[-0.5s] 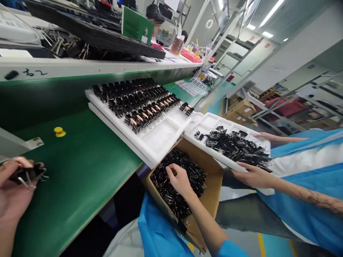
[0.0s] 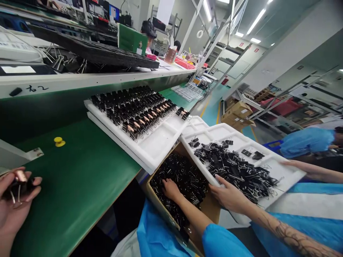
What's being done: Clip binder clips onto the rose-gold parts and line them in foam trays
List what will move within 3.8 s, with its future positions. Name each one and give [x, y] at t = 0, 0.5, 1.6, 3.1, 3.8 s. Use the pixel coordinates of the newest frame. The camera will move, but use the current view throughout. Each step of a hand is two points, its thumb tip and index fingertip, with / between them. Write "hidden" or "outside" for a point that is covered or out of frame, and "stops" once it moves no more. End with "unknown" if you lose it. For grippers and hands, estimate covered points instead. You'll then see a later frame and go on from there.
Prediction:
rose-gold part: hidden [23, 179] [20, 187] [23, 187] [22, 184]
black binder clip: hidden [20, 193] [18, 201] stops

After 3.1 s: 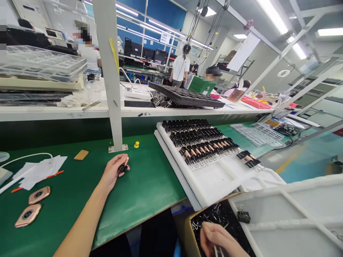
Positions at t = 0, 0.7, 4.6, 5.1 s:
rose-gold part: [40, 195] [40, 195] [113, 161] [129, 163]
left hand: [128, 156]/[128, 156] [128, 158]/[126, 155] [119, 160]/[115, 157] [135, 163]/[134, 159]
right hand: [203, 228]/[207, 248] [141, 155]/[142, 155] unknown

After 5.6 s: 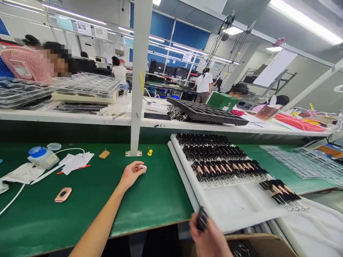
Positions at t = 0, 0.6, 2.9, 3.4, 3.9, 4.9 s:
rose-gold part: [141, 167] [139, 166] [131, 163] [135, 164] [137, 165] [141, 176]
black binder clip: hidden [148, 165] [132, 172] [134, 172] [134, 172] [135, 178]
left hand: [146, 169]/[144, 164] [140, 165]/[139, 160] [136, 161]/[135, 159] [139, 163]/[139, 162] [142, 165]/[140, 163] [143, 175]/[144, 170]

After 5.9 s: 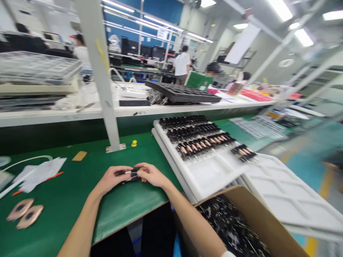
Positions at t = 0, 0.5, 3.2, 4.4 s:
rose-gold part: [129, 175] [209, 141] hidden hidden
black binder clip: [121, 176] [204, 136] hidden hidden
black binder clip: [135, 175] [214, 147] hidden hidden
rose-gold part: [30, 216] hidden [118, 161] [118, 160]
black binder clip: hidden hidden [176, 193] [131, 161]
left hand: [131, 175]/[132, 171] [122, 159]/[122, 159] [125, 162]/[123, 159] [122, 161]/[121, 156]
right hand: [135, 172]/[133, 168] [217, 150]/[218, 149] [171, 196]/[173, 209] [124, 164]/[126, 159]

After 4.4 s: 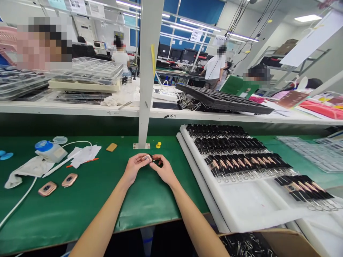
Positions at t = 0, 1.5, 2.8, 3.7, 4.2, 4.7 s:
rose-gold part: [146, 158] [146, 158] [147, 158] [141, 154] [144, 155] [145, 156]
black binder clip: [157, 162] [158, 161] [160, 154] [156, 158] [158, 156] [154, 155]
left hand: [149, 160]/[148, 155] [149, 158]/[147, 153] [149, 158]/[148, 154] [144, 154]/[141, 150] [146, 155]/[143, 151] [145, 155]/[144, 150]
right hand: [150, 164]/[152, 159] [164, 154]/[158, 160] [163, 157]/[162, 158] [159, 153]/[158, 158] [163, 154]/[162, 159] [156, 158]/[156, 156]

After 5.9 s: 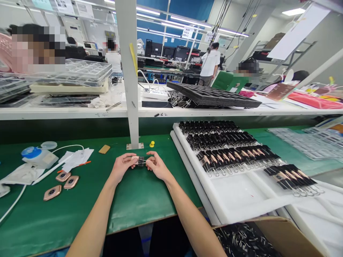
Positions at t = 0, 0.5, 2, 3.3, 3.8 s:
black binder clip: [141, 162] [141, 161] [130, 166] stops

